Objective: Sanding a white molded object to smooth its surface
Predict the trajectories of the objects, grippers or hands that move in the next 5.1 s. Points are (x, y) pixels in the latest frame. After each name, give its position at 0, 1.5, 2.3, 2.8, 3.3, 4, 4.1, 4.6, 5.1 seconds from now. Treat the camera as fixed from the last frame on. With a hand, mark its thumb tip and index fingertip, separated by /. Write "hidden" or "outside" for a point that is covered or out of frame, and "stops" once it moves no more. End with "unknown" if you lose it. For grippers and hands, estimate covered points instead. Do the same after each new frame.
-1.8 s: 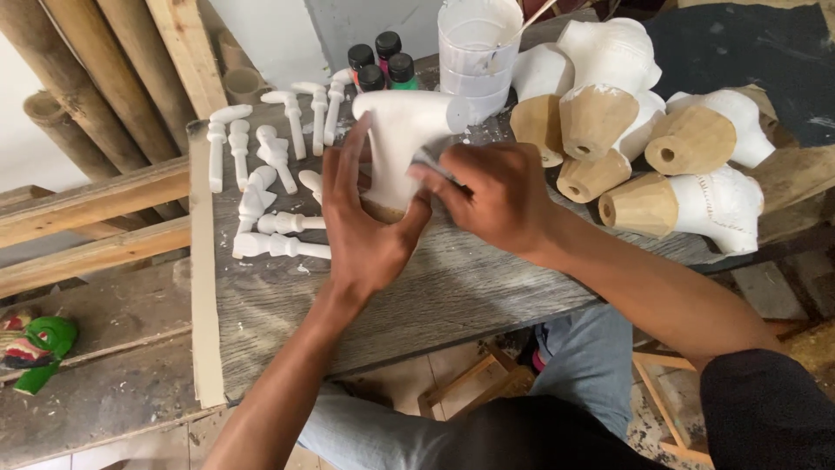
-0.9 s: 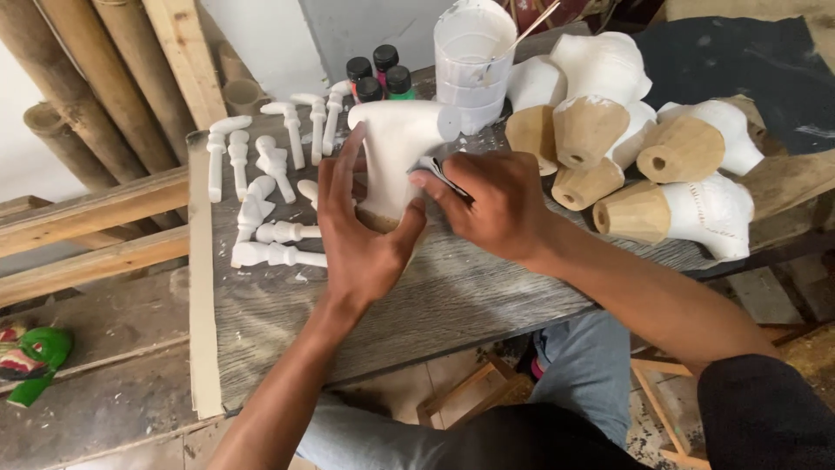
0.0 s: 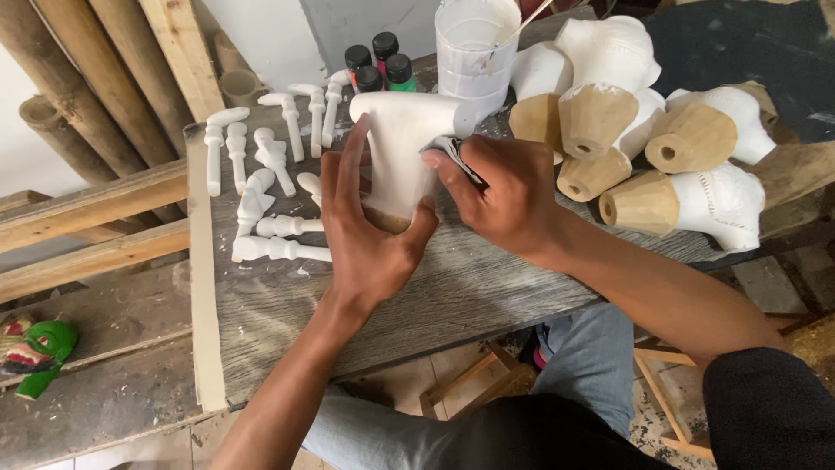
small folded gray sandpaper piece: (449, 149) (436, 159) (426, 165) (449, 150) (431, 176) (452, 153) (434, 171) (450, 148) (433, 170)
left hand: (423, 207)/(362, 113) (421, 204)/(359, 116) (434, 216)/(372, 122) (434, 216)/(371, 123) (431, 214)/(358, 125) (431, 217)/(358, 125) (429, 214)/(352, 120) (440, 216)/(368, 119) (430, 210)/(364, 118)
right hand: (430, 153)/(478, 186) (421, 172)/(447, 193) (413, 171)/(443, 197) (426, 159)/(457, 184) (401, 186)/(442, 211) (430, 159)/(448, 187) (412, 176)/(449, 206) (429, 147)/(459, 190) (408, 178)/(442, 211)

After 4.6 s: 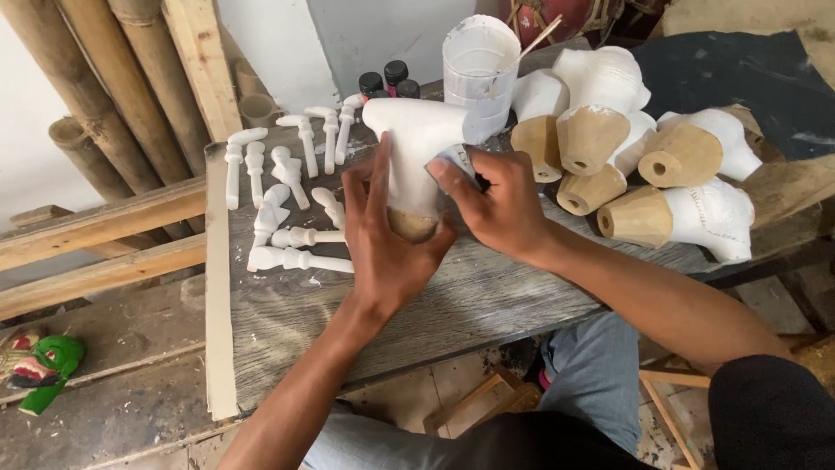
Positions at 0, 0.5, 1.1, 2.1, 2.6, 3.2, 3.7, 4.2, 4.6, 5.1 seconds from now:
white-painted wooden puppet torso: (415, 162) (410, 160) (414, 154) (421, 153) (416, 155) (409, 159) (406, 165) (401, 168) (403, 167) (395, 170)
small folded gray sandpaper piece: (454, 161) (438, 181) (447, 167) (433, 193) (448, 162) (449, 162) (457, 158) (450, 165) (455, 163) (451, 171)
left hand: (445, 224)/(381, 135) (435, 219)/(377, 134) (438, 218)/(385, 136) (432, 225)/(388, 136) (433, 222)/(385, 138) (439, 210)/(382, 136) (397, 194)/(399, 147) (374, 162)/(412, 157) (406, 189)/(415, 148) (359, 170)/(381, 141)
right hand: (435, 159)/(462, 199) (416, 188)/(447, 219) (432, 173)/(463, 196) (426, 192)/(452, 209) (442, 166)/(463, 179) (441, 167)/(464, 187) (447, 161)/(466, 193) (439, 169)/(462, 196) (441, 167)/(462, 190) (440, 172)/(453, 185)

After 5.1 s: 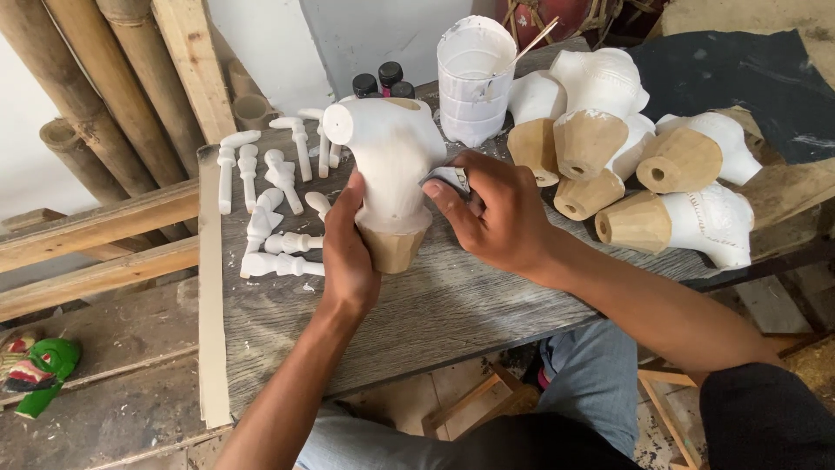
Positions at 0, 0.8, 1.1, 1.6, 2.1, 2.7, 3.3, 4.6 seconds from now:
white-painted wooden puppet torso: (390, 176) (406, 171) (406, 163) (412, 166) (407, 169) (409, 171) stops
small folded gray sandpaper piece: (447, 178) (462, 164) (472, 159) (472, 176) (437, 174) (442, 196) (449, 178) (453, 173)
left hand: (352, 177)/(375, 145) (447, 233)/(379, 130) (452, 223)/(360, 129) (453, 223)/(360, 125) (449, 221)/(352, 125) (452, 227)/(359, 133) (452, 239)/(373, 142) (454, 233)/(375, 140)
right hand: (435, 179)/(449, 192) (446, 172)/(465, 170) (469, 162)/(490, 154) (467, 176)/(470, 167) (450, 188)/(447, 200) (446, 182)/(439, 173) (435, 176)/(452, 196) (422, 194)/(450, 214)

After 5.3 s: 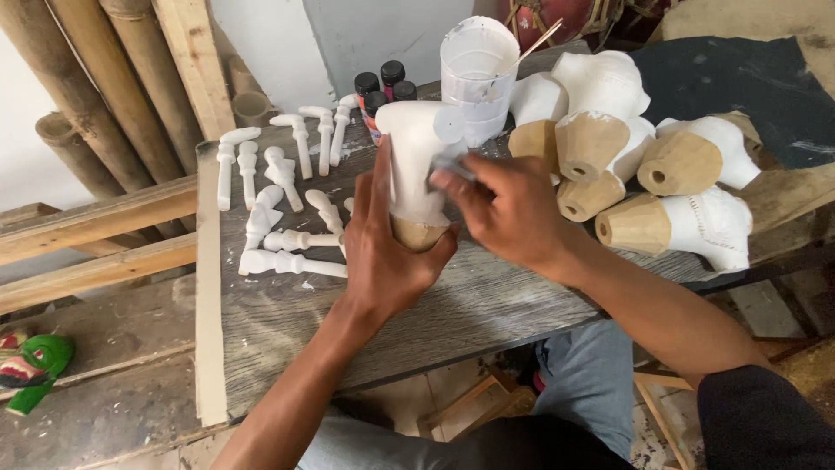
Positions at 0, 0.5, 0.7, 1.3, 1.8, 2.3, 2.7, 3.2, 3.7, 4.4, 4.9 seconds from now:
small folded gray sandpaper piece: (451, 166) (437, 185) (455, 162) (456, 156) (432, 188) (457, 159) (451, 163) (436, 184) (453, 161) (452, 164) (436, 188)
left hand: (452, 236)/(380, 141) (448, 233)/(382, 142) (453, 236)/(387, 140) (454, 239)/(397, 142) (444, 230)/(386, 140) (454, 236)/(393, 143) (450, 236)/(389, 142) (449, 233)/(388, 140) (453, 238)/(395, 143) (453, 236)/(393, 141) (448, 231)/(388, 141)
right hand: (434, 168)/(450, 197) (416, 191)/(441, 219) (446, 164)/(467, 189) (451, 163)/(472, 186) (420, 194)/(450, 217) (448, 167)/(467, 186) (442, 169)/(459, 194) (429, 186)/(453, 209) (445, 162)/(466, 194) (441, 167)/(465, 196) (428, 186)/(460, 217)

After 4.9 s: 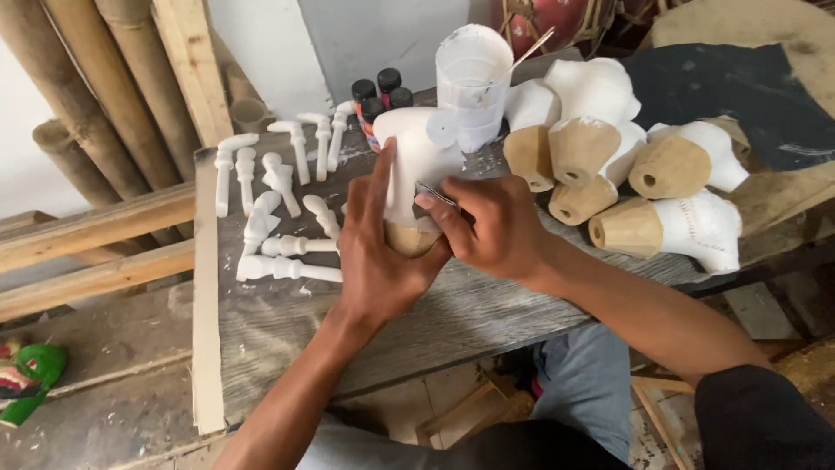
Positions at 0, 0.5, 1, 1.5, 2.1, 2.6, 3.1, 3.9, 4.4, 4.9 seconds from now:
white-painted wooden puppet torso: (415, 174) (417, 176) (417, 176) (414, 176) (416, 176) (416, 176) (417, 176) (397, 172) (397, 180) (396, 183)
small folded gray sandpaper piece: (434, 193) (453, 165) (441, 187) (444, 178) (434, 195) (451, 166) (443, 183) (480, 172) (446, 186) (457, 185)
left hand: (446, 236)/(387, 148) (450, 242)/(389, 149) (444, 241)/(388, 148) (442, 237)/(383, 148) (444, 235)/(387, 146) (449, 238)/(387, 146) (444, 240)/(390, 151) (398, 220)/(393, 169) (365, 170)/(415, 173) (374, 187)/(411, 181)
right hand: (426, 191)/(458, 221) (444, 171)/(464, 192) (425, 189)/(439, 210) (427, 181)/(451, 204) (424, 196)/(453, 221) (444, 169)/(462, 189) (424, 187)/(442, 216) (461, 164)/(465, 154) (435, 188)/(453, 179) (444, 185)/(451, 181)

